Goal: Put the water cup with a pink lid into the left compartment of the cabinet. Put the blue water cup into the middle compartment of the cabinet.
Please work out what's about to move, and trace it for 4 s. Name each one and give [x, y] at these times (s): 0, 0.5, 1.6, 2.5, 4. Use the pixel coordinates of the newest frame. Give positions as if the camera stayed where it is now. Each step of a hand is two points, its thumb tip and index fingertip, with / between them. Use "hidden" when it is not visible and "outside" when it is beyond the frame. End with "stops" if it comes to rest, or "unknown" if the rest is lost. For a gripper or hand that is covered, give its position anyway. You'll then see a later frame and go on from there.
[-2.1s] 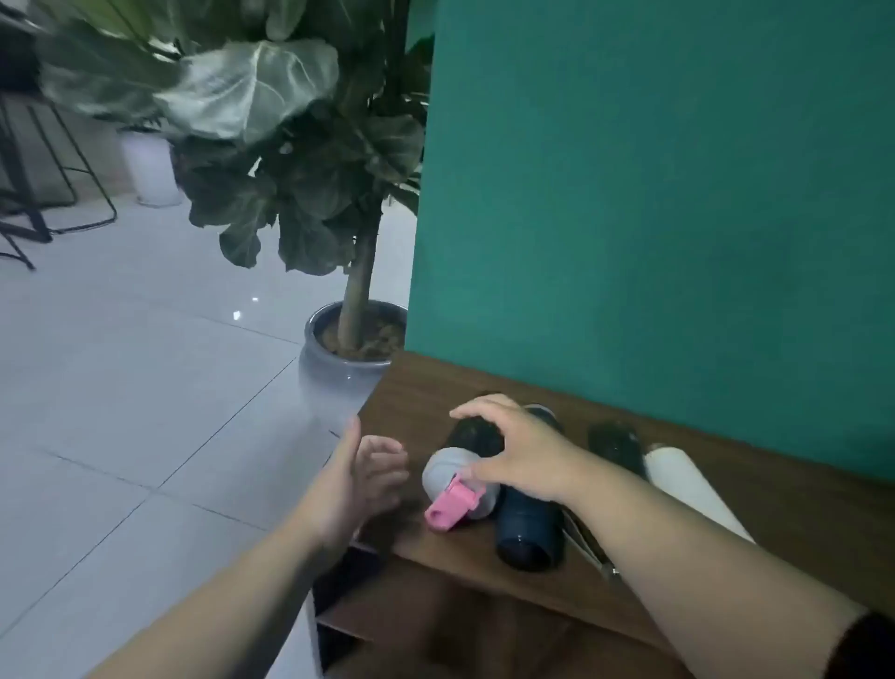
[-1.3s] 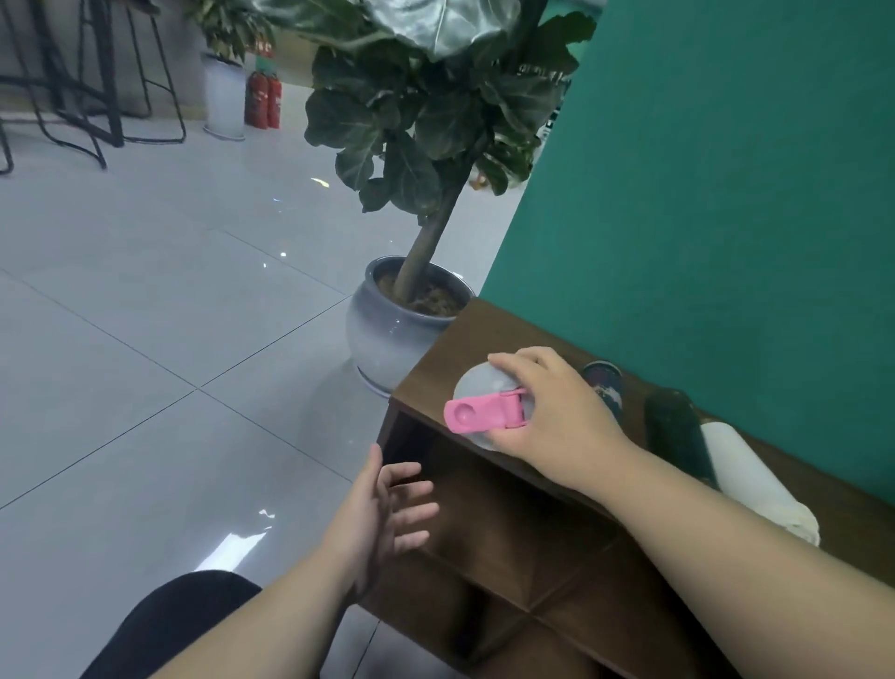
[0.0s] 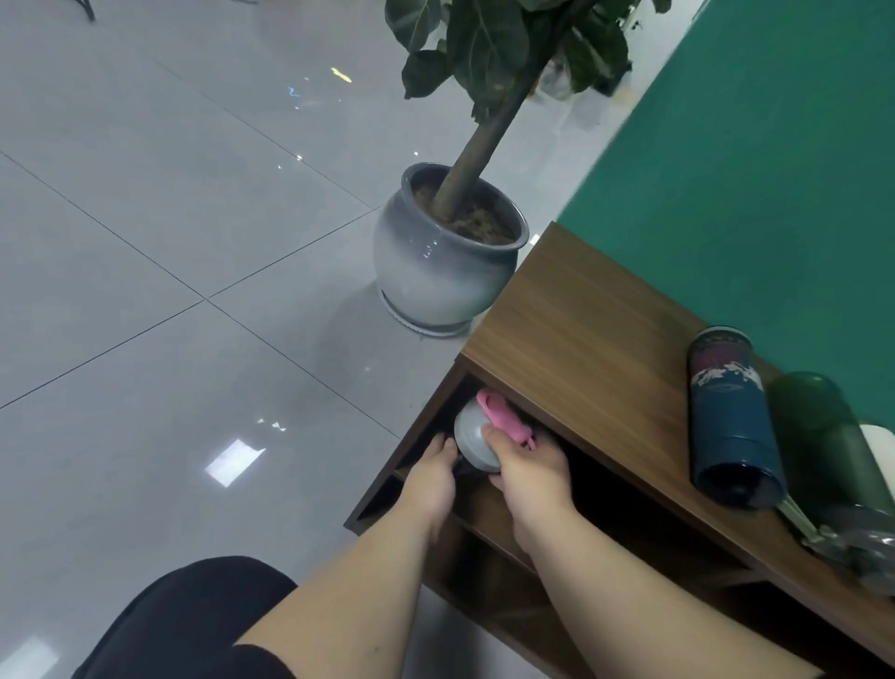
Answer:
blue patterned thermos cup: [731, 417] [731, 417] [744, 407] [655, 616] [587, 516]
left hand: [453, 437]/[448, 431] [456, 425]/[437, 428] [545, 543]/[553, 553] [588, 585]/[613, 633] [572, 509]/[580, 509]
right hand: [484, 435]/[502, 433] [481, 416]/[500, 427] [696, 464]/[763, 421] [631, 670]/[687, 612] [581, 507]/[594, 501]

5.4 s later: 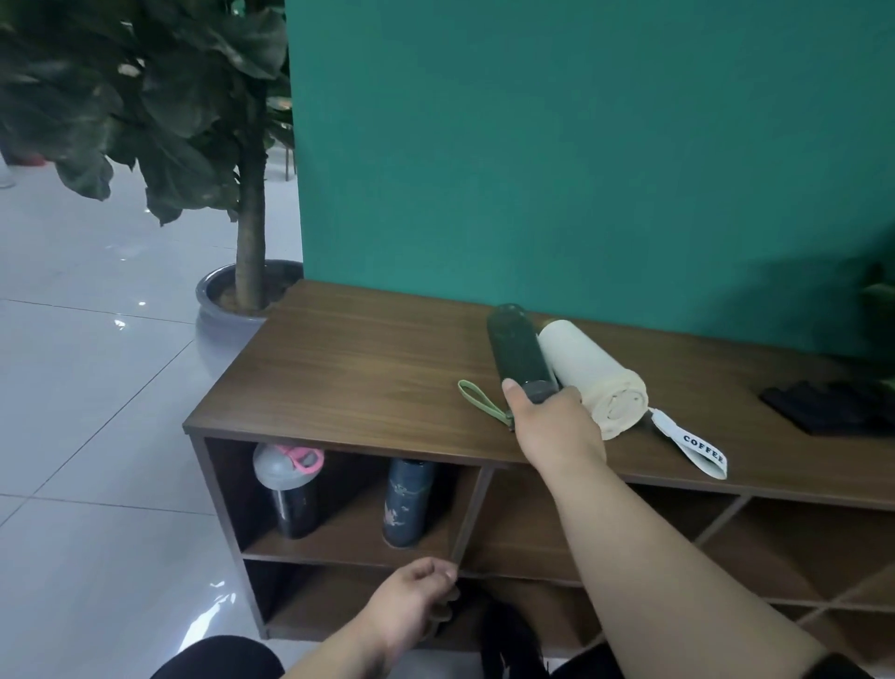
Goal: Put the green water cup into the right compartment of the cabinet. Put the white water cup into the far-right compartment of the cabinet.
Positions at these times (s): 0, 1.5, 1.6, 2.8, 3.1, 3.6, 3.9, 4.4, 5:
green translucent bottle with strap: [520, 357] [528, 511] [523, 510] [513, 514] stops
white coffee cup with strap: [594, 375] [594, 375] [594, 375] [594, 375] [591, 366] [709, 461] [619, 574] [612, 533] [603, 521]
left hand: [458, 574]/[458, 582] [503, 501]/[514, 499] [501, 495]/[513, 498] [522, 568]/[534, 582] [523, 558]/[546, 589] [539, 515]/[555, 517] [575, 573]/[600, 604] [581, 533]/[588, 562] [576, 515]/[588, 539]
right hand: [512, 379]/[552, 405] [523, 507]/[540, 481] [519, 502]/[537, 483] [592, 503]/[595, 476] [576, 394]/[654, 359] [695, 500]/[792, 410] [633, 608]/[667, 522] [619, 527]/[644, 510] [603, 504]/[623, 492]

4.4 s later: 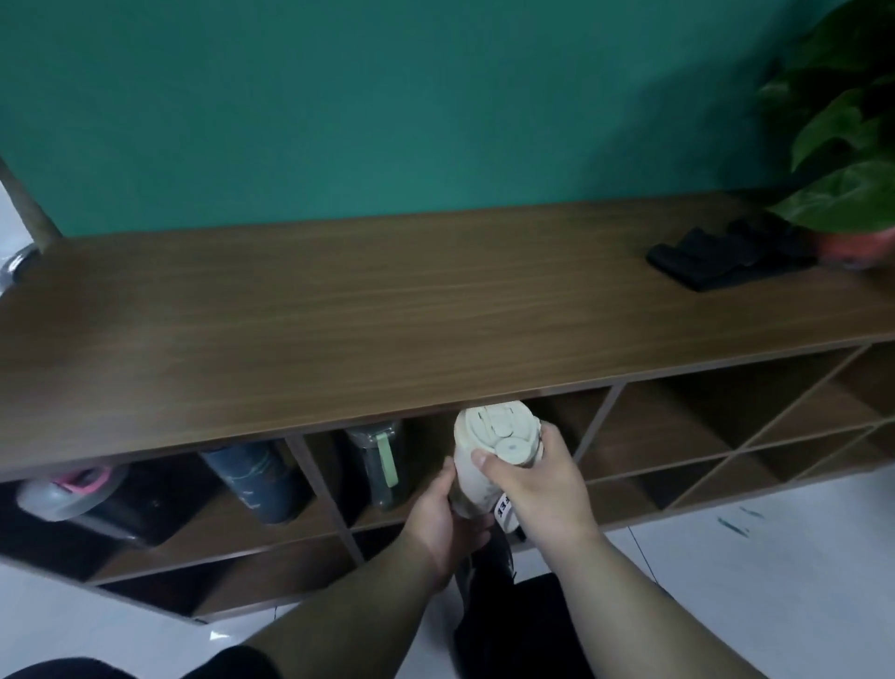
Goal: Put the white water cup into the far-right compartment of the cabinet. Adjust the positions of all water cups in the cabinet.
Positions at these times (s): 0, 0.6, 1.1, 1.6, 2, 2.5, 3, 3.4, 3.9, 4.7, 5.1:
white coffee cup with strap: [491, 455] [486, 444] [496, 443] [499, 442] [500, 440] [501, 441] [510, 439] stops
left hand: [461, 463]/[481, 485] [460, 441]/[483, 459] [469, 435]/[485, 449] [472, 435]/[482, 442] [474, 429]/[488, 410] [480, 432]/[489, 413] [357, 474]/[350, 460] [335, 437]/[371, 431] [339, 428]/[360, 418] [138, 491]/[176, 463] [162, 475]/[192, 450]
right hand: [477, 458]/[508, 430] [468, 431]/[498, 409] [479, 427]/[505, 410] [482, 455]/[509, 402] [501, 455]/[506, 404] [502, 460]/[514, 400] [426, 492]/[430, 436] [384, 474]/[374, 434] [383, 477]/[374, 436] [221, 549]/[276, 451] [222, 516]/[231, 444]

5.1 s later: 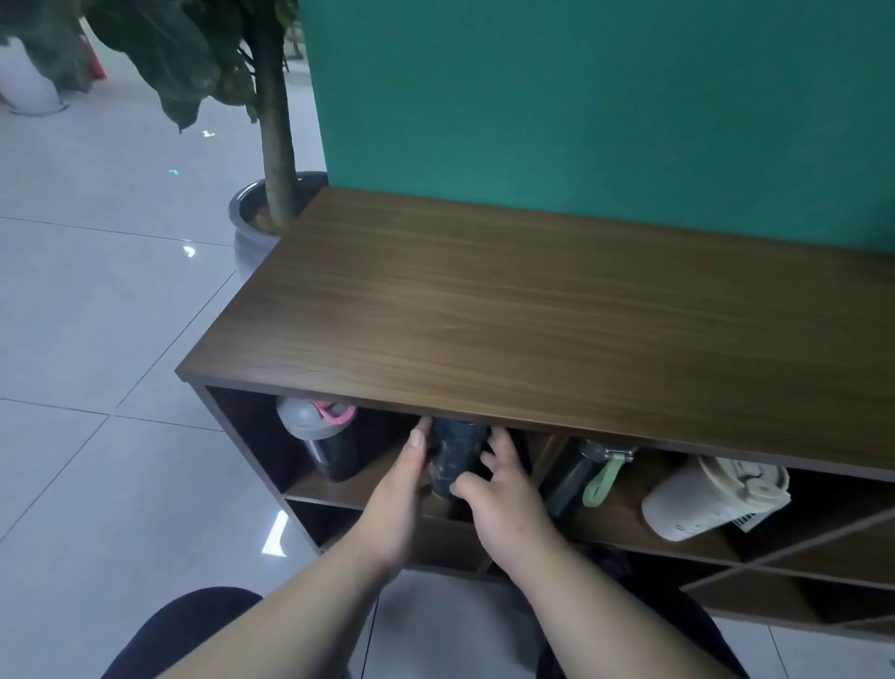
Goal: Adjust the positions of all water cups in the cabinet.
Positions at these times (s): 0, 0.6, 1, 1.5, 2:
left hand: [417, 431]/[449, 416] [405, 443]/[419, 421] [266, 430]/[310, 427] [260, 419]/[298, 404] [260, 408]/[305, 416]
right hand: [453, 486]/[463, 417] [444, 510]/[464, 457] [330, 483]/[361, 415] [322, 481]/[313, 414] [280, 499]/[315, 398]

